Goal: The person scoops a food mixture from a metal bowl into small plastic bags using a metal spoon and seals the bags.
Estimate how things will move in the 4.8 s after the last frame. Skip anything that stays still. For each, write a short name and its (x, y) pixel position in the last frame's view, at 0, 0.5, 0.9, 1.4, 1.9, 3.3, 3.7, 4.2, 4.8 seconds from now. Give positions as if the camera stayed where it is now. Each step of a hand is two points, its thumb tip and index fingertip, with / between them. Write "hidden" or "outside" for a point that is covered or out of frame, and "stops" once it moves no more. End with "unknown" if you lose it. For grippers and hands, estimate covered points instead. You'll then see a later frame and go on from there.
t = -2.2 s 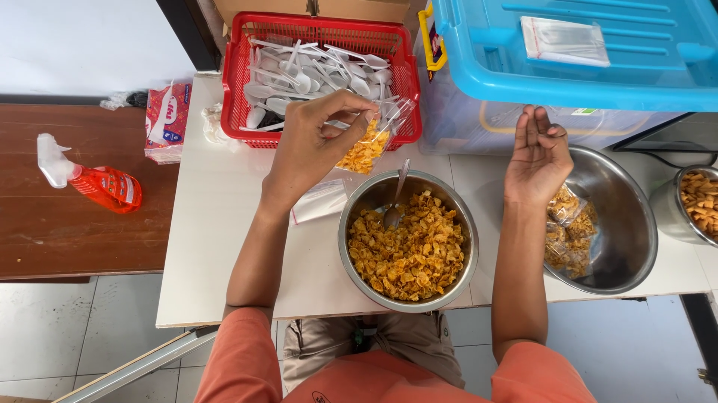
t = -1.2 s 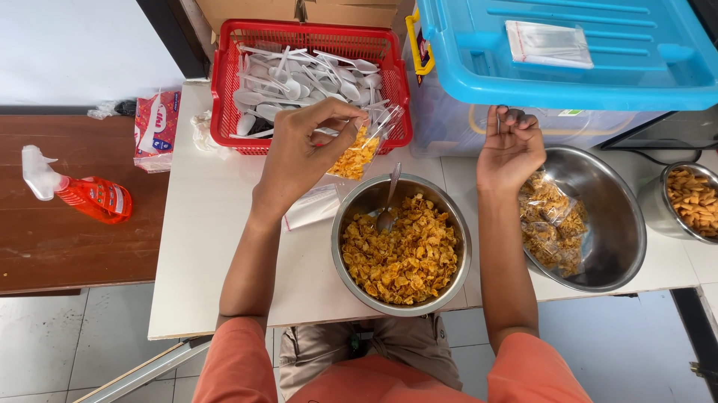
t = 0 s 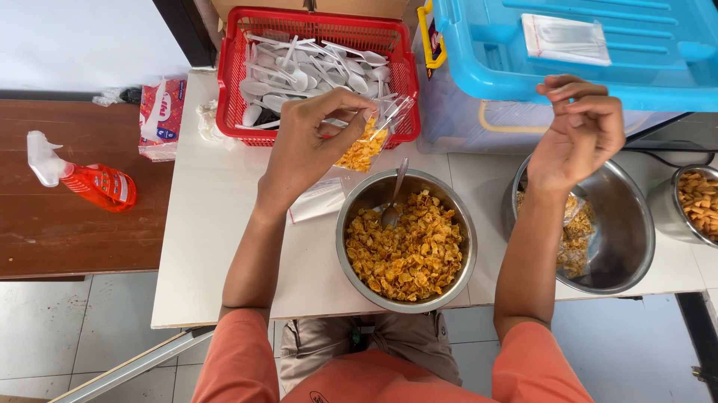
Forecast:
small clear plastic bag of cornflakes: (369, 139) (402, 135) (416, 126) (422, 141) (434, 156) (453, 193) (453, 197) (453, 189) (443, 150)
left hand: (366, 115)/(375, 110) (393, 114)/(408, 100) (400, 106)/(407, 96) (402, 123)/(407, 108) (412, 138)/(420, 135) (425, 181)/(434, 186) (423, 184)/(437, 192) (420, 175)/(436, 191) (426, 150)/(426, 135)
right hand: (571, 112)/(567, 111) (424, 144)/(426, 114) (439, 118)/(438, 115) (439, 119)/(440, 111) (454, 136)/(456, 137) (470, 175)/(475, 186) (474, 179)/(475, 196) (489, 189)/(462, 193) (449, 152)/(475, 114)

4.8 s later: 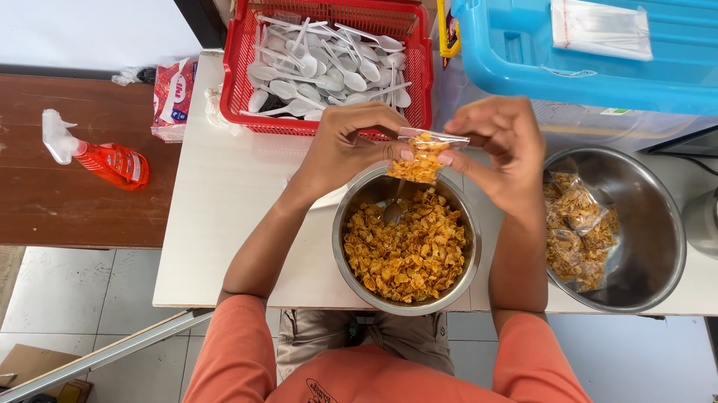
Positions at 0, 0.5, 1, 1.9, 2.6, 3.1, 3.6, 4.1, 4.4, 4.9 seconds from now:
small clear plastic bag of cornflakes: (422, 156) (435, 112) (404, 116) (597, 233) (614, 262) stops
stack of empty clear plastic bags: (326, 196) (326, 196) (326, 196) (326, 196) (317, 208) (297, 270) (350, 317) (333, 295) (282, 243) (282, 243)
small clear plastic bag: hidden hidden hidden hidden hidden hidden hidden (394, 288) (413, 238) (390, 242)
left hand: (415, 151)/(415, 134) (388, 108)/(394, 105) (413, 134)/(402, 102) (316, 192)/(307, 179) (328, 235)/(322, 183) (317, 292)/(314, 245) (359, 344)/(374, 292) (346, 327)/(354, 262) (301, 249)/(289, 195) (375, 240)/(371, 236)
right hand: (443, 153)/(473, 113) (462, 118)/(462, 117) (435, 138)/(438, 93) (622, 259)/(642, 243) (537, 281)/(530, 273) (473, 317)/(442, 296) (382, 331)/(369, 323) (414, 301)/(410, 298) (469, 239)/(468, 231) (420, 262)/(442, 222)

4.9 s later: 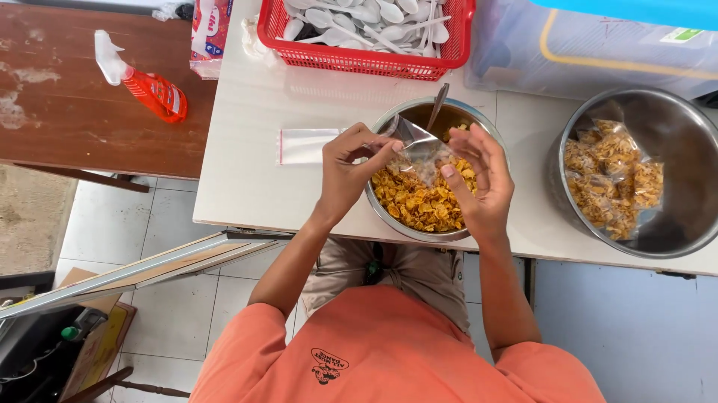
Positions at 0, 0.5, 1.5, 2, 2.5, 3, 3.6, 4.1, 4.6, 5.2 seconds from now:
small clear plastic bag: (416, 148) (410, 170) (390, 146) (353, 136) (383, 148) (406, 153) (421, 161) (415, 165) (381, 130) (383, 152)
metal spoon: (434, 114) (434, 114) (435, 123) (447, 129) (443, 143) (479, 153) (470, 133) (458, 134) (467, 115) (443, 142)
left hand: (402, 146)/(398, 143) (411, 158)/(408, 156) (389, 167)/(389, 161) (360, 155)/(351, 150) (380, 174)/(371, 157) (401, 176)/(394, 153) (426, 177)/(414, 160) (413, 180)/(413, 162) (379, 149)/(386, 137) (380, 172)/(374, 156)
right hand: (444, 168)/(470, 128) (424, 171)/(423, 157) (438, 113)/(440, 78) (478, 119)/(460, 114) (453, 138)/(446, 143) (504, 137)/(494, 142) (511, 114)/(497, 116) (493, 124)/(477, 122) (500, 109)/(481, 100) (457, 131)/(445, 141)

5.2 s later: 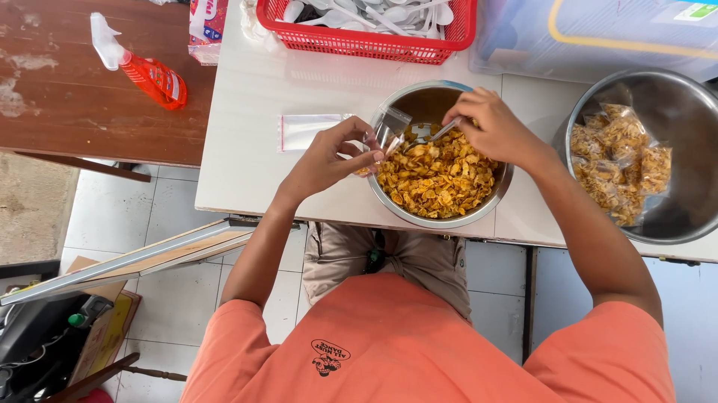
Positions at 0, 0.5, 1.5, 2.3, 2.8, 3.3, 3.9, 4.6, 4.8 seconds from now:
small clear plastic bag: (384, 139) (408, 147) (368, 121) (414, 135) (418, 130) (416, 132) (417, 123) (424, 127) (426, 131)
metal spoon: (445, 129) (497, 114) (440, 123) (499, 101) (455, 107) (452, 109) (456, 98) (483, 90) (477, 95)
left hand: (381, 160)/(375, 143) (410, 166)/(399, 150) (366, 119)/(375, 118) (413, 163)/(412, 145) (416, 157)/(431, 135) (422, 160)/(426, 131) (422, 151)/(435, 127) (427, 166)/(434, 139) (427, 164)/(431, 148)
right hand: (460, 118)/(447, 128) (536, 96)/(514, 102) (458, 116)/(444, 123) (546, 80)/(522, 85) (490, 92)/(469, 88) (472, 96)/(458, 87) (476, 83)/(465, 78) (519, 63)/(505, 69) (513, 65)/(500, 74)

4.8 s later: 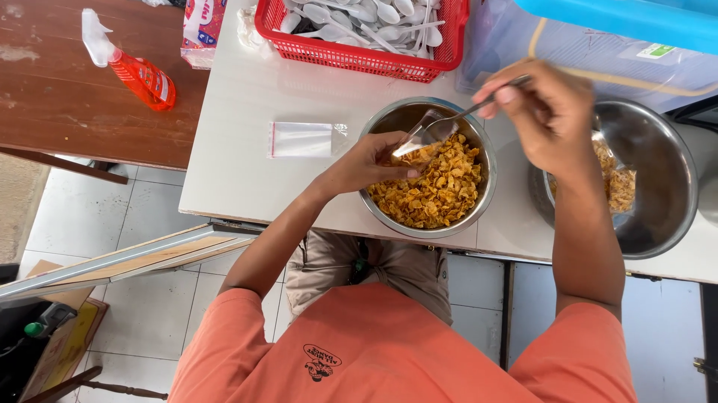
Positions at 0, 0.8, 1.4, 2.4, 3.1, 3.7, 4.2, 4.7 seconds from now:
small clear plastic bag: (417, 143) (408, 137) (412, 145) (402, 129) (355, 130) (392, 145) (411, 152) (414, 151)
metal spoon: (468, 111) (445, 113) (484, 98) (510, 87) (431, 129) (500, 111) (470, 123) (467, 122)
left hand: (418, 175)/(422, 160) (406, 168)/(425, 140) (406, 166)/(422, 147) (391, 143)/(406, 128) (367, 153)/(365, 132) (393, 167)/(400, 141) (412, 178)/(413, 164) (415, 160)/(415, 166)
right hand: (501, 86)/(489, 93) (462, 92)/(452, 96) (529, 75)/(516, 75) (569, 62)/(558, 65) (440, 115)/(430, 117) (553, 84)/(544, 88) (515, 110)/(502, 110) (512, 109)/(499, 112)

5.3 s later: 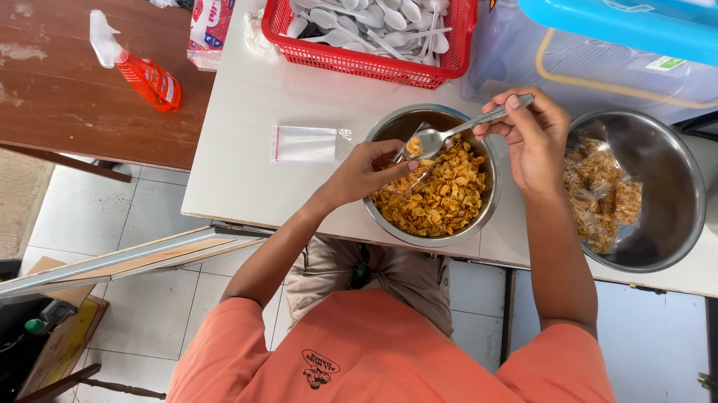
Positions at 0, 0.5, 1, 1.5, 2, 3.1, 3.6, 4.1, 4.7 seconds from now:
small clear plastic bag: (411, 160) (408, 146) (417, 132) (404, 137) (409, 143) (391, 138) (427, 100) (479, 49) (469, 45)
metal spoon: (463, 127) (472, 121) (469, 151) (536, 128) (499, 120) (439, 125) (429, 138) stops
left hand: (413, 167)/(418, 161) (411, 160)/(408, 144) (408, 140)/(418, 121) (416, 160)/(417, 145) (415, 164)/(418, 143) (402, 145)/(401, 124) (449, 107)/(442, 80) (474, 16)/(484, 11) (474, 24)/(480, 13)
right hand: (514, 99)/(500, 105) (524, 98)/(511, 100) (510, 147)/(500, 148) (605, 135)/(591, 130) (554, 124)/(540, 122) (451, 103)/(446, 96) (439, 97)/(441, 72) (501, 28)/(504, 30) (496, 25)/(501, 27)

